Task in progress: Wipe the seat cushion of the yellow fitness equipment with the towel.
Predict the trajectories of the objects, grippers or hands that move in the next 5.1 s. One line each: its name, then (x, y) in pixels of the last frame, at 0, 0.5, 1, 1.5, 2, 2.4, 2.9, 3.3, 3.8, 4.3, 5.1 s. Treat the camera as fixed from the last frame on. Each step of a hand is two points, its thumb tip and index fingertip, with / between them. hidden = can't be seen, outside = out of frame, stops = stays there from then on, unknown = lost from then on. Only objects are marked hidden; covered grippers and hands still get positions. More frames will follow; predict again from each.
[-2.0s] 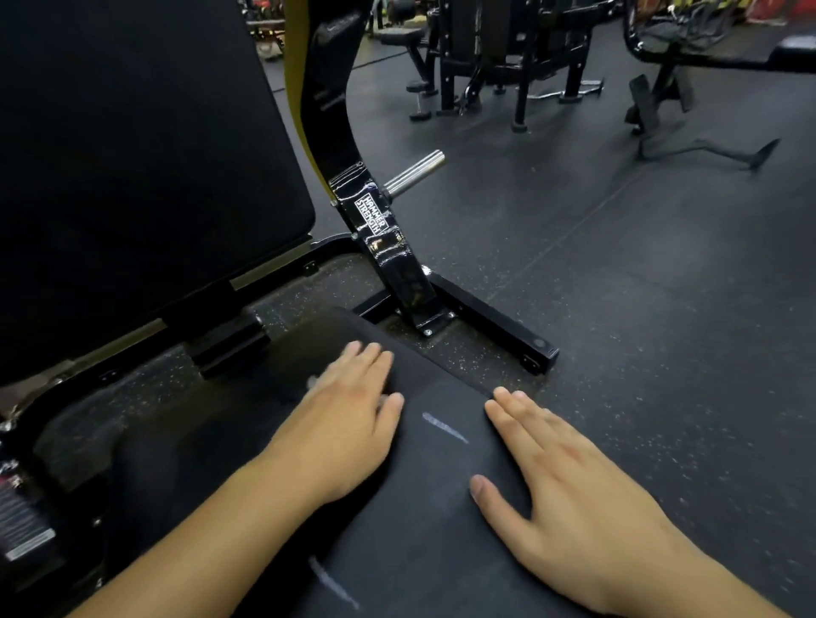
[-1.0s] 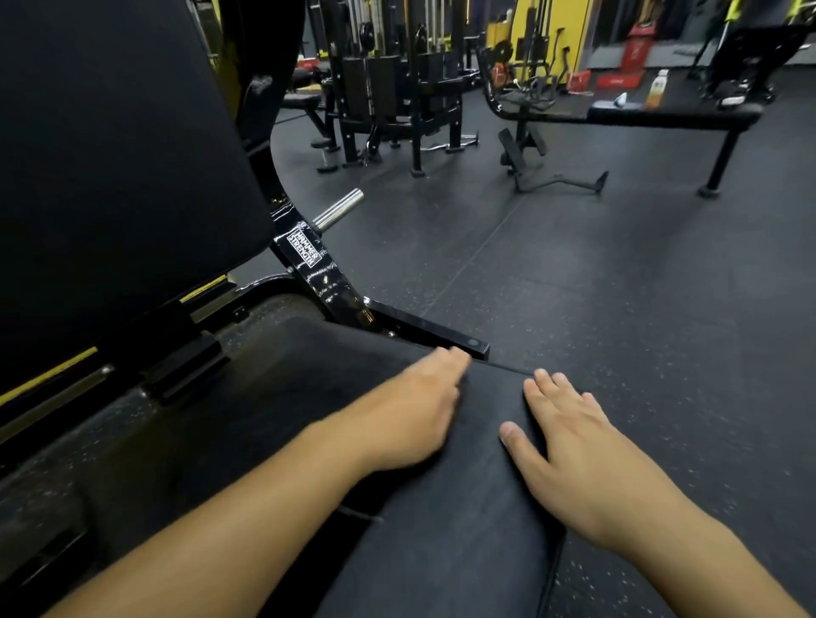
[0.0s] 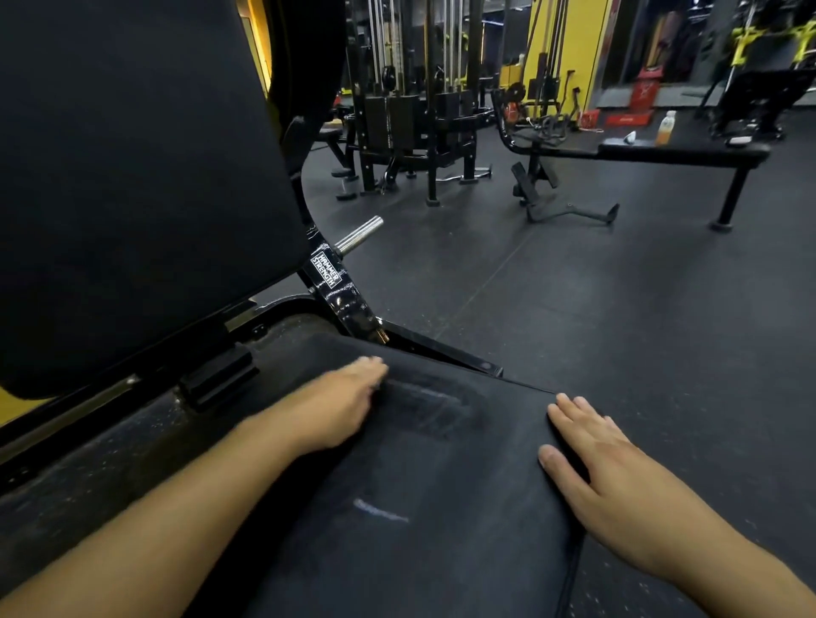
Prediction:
left hand: (366, 384)/(383, 354) (473, 414)/(494, 375) (379, 371)/(381, 345) (361, 372)/(376, 343) (481, 404)/(507, 371) (390, 368)/(404, 340) (472, 417)/(506, 378) (536, 409)/(551, 367) (463, 391)/(475, 355) (481, 436)/(515, 392) (330, 449)/(361, 401)
right hand: (546, 442)/(549, 386) (550, 436)/(550, 386) (554, 435)/(549, 385) (566, 426)/(561, 380) (571, 430)/(562, 382) (574, 434)/(564, 383) (618, 430)/(607, 380) (638, 412)/(628, 363) (639, 427)/(620, 373) (611, 423)/(592, 371) (544, 445)/(531, 393)

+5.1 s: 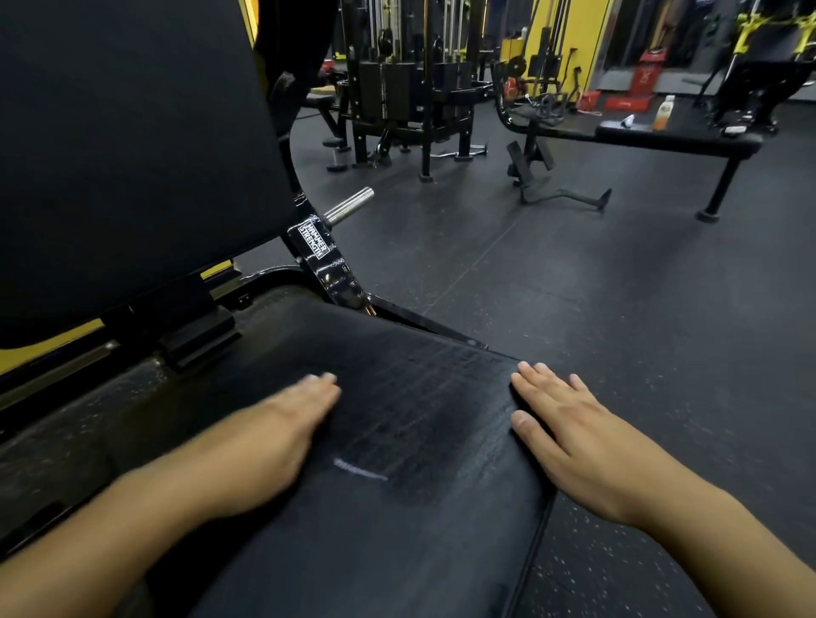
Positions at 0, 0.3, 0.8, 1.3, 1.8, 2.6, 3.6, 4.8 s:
left hand: (311, 411)/(344, 365) (394, 472)/(431, 412) (250, 433)/(274, 382) (366, 563)/(428, 487) (367, 531)/(419, 468) (417, 613)/(472, 559) (273, 502)/(312, 447) outside/(402, 582)
right hand: (521, 411)/(512, 363) (515, 420)/(507, 370) (512, 442)/(502, 389) (507, 446)/(502, 392) (504, 445)/(497, 392) (505, 447)/(498, 392) (506, 443)/(500, 391) (454, 549)/(431, 464)

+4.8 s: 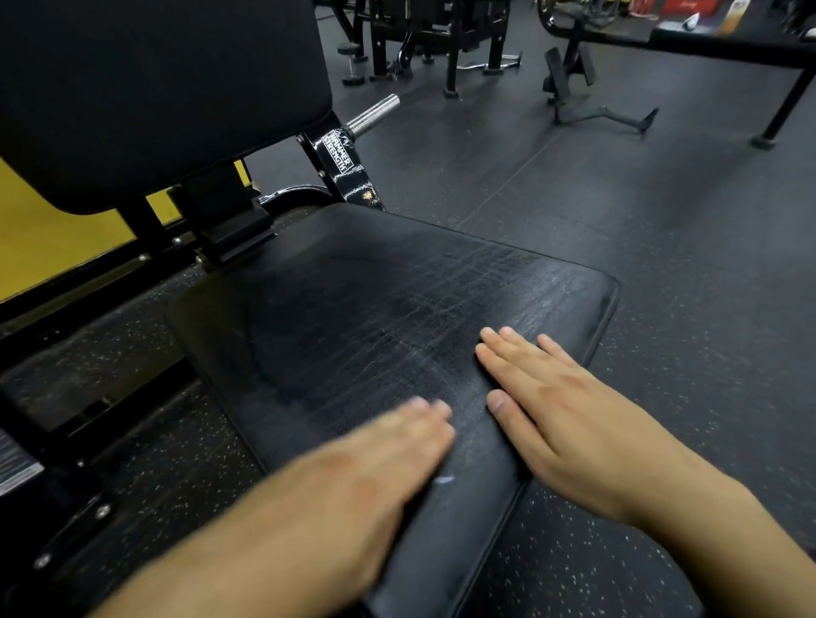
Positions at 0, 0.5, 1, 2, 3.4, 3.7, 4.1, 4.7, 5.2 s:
light green mesh towel: hidden hidden hidden hidden hidden (393, 274) (395, 274) (427, 232) (417, 163)
left hand: (419, 473)/(453, 415) (472, 545)/(526, 468) (477, 514)/(518, 446) (278, 369)/(310, 319) (420, 266)/(436, 233) (380, 233)/(392, 235) (394, 248)/(397, 254) (393, 183)/(384, 193) (335, 47)/(346, 71)
right hand: (501, 390)/(475, 333) (515, 378)/(486, 331) (517, 384)/(487, 336) (479, 395)/(449, 353) (463, 284)/(446, 267) (460, 270)/(452, 251) (403, 280)/(401, 258) (462, 141)/(450, 155) (463, 102)/(460, 116)

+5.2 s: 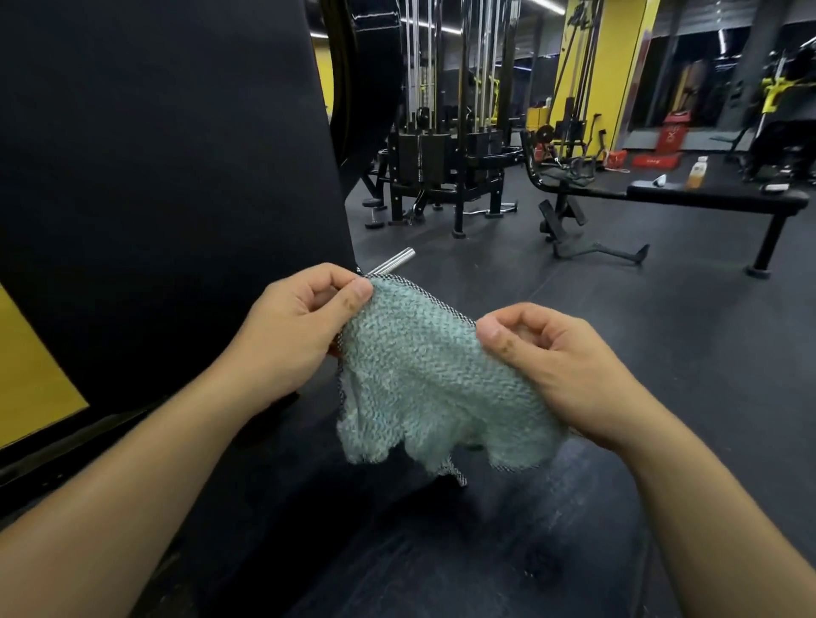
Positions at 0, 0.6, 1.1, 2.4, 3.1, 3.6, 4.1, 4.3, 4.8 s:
light green mesh towel: (436, 380) (417, 378) (420, 366) (403, 477) (457, 489) (440, 480) (439, 501) (463, 506) (475, 500)
left hand: (364, 283)/(373, 297) (317, 312)/(330, 326) (309, 299)/(325, 312) (330, 457)/(315, 454) (475, 439)/(468, 436) (413, 459)/(425, 417) (398, 495)/(416, 496) (451, 506)/(461, 488) (432, 504)/(483, 464)
right hand: (477, 333)/(475, 336) (509, 351)/(514, 365) (525, 283)/(519, 305) (475, 436)/(497, 427) (492, 417)/(499, 424) (456, 461)/(457, 445) (479, 521)/(448, 500) (477, 518)/(460, 506) (516, 468)/(489, 439)

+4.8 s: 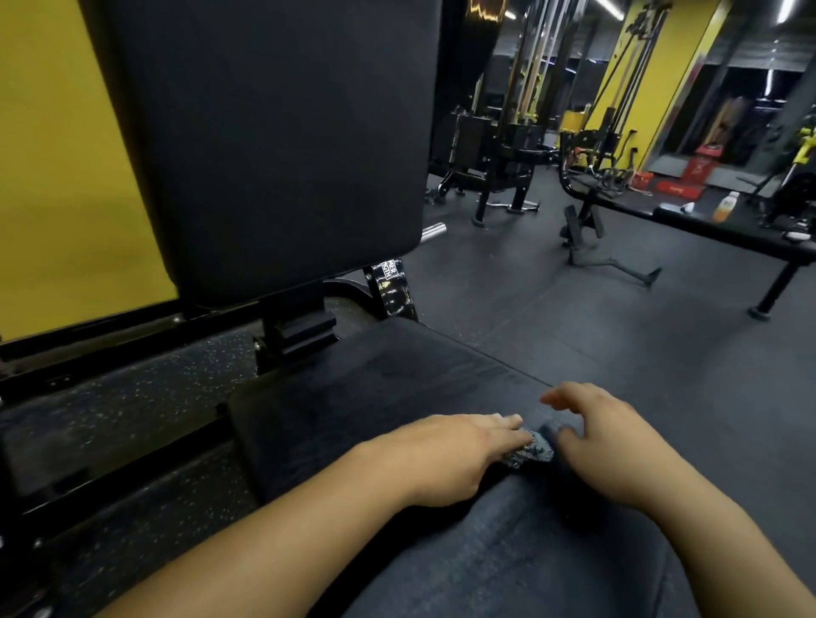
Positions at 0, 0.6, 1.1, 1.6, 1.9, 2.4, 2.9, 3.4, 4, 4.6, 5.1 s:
light green mesh towel: (527, 449) (282, 418) (236, 451) (256, 412) (247, 420) (249, 410) (246, 437) (234, 393) (237, 415) (232, 439) (255, 516)
left hand: (484, 446)/(536, 419) (240, 451)/(272, 398) (251, 431)/(235, 437) (236, 414)/(214, 395) (230, 426)/(212, 401) (234, 411)/(207, 402) (233, 443)/(200, 418) (222, 388)/(209, 369) (233, 421)/(215, 403) (240, 424)/(217, 420) (253, 520)/(240, 480)
right hand: (564, 428)/(539, 400) (351, 415)/(320, 396) (303, 415)/(277, 396) (289, 410)/(263, 392) (285, 413)/(263, 390) (288, 418)/(267, 387) (295, 426)/(276, 392) (291, 429)/(270, 396) (293, 429)/(275, 394) (304, 470)/(272, 429) (304, 475)/(272, 435)

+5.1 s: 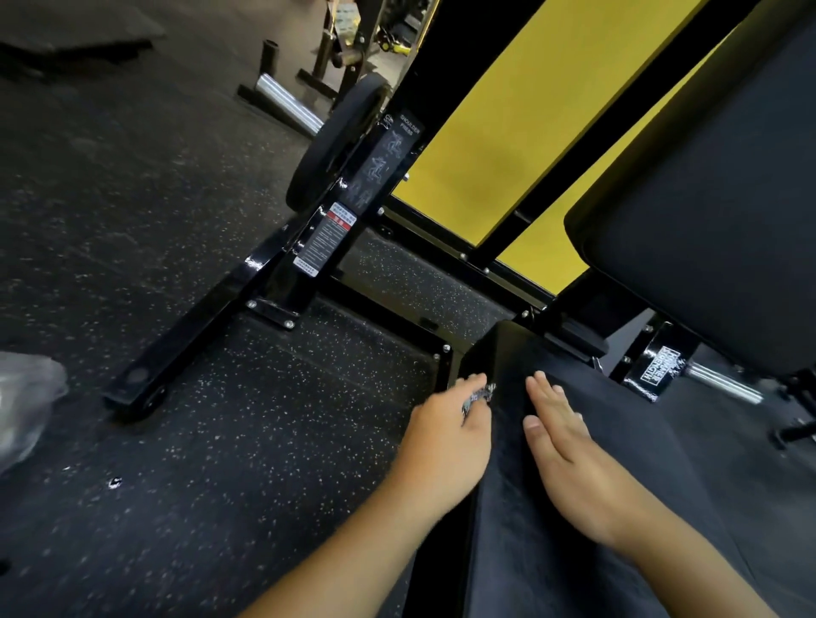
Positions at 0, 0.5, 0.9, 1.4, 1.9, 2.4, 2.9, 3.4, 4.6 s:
light green mesh towel: (477, 399) (495, 342) (480, 395) (487, 369) (474, 429) (480, 416) (470, 441) (470, 482) (458, 514)
left hand: (479, 399)/(487, 371) (495, 344)/(490, 323) (482, 395)/(481, 367) (489, 368)/(488, 347) (479, 429)/(480, 397) (485, 419)/(489, 388) (474, 444)/(475, 411) (476, 486)/(478, 439) (461, 527)/(475, 506)
right hand: (529, 416)/(527, 370) (524, 417)/(521, 369) (525, 417)/(523, 370) (526, 416)/(523, 370) (526, 416)/(525, 373) (527, 417)/(526, 374) (527, 446)/(529, 397) (520, 576)/(517, 487) (523, 576)/(517, 490)

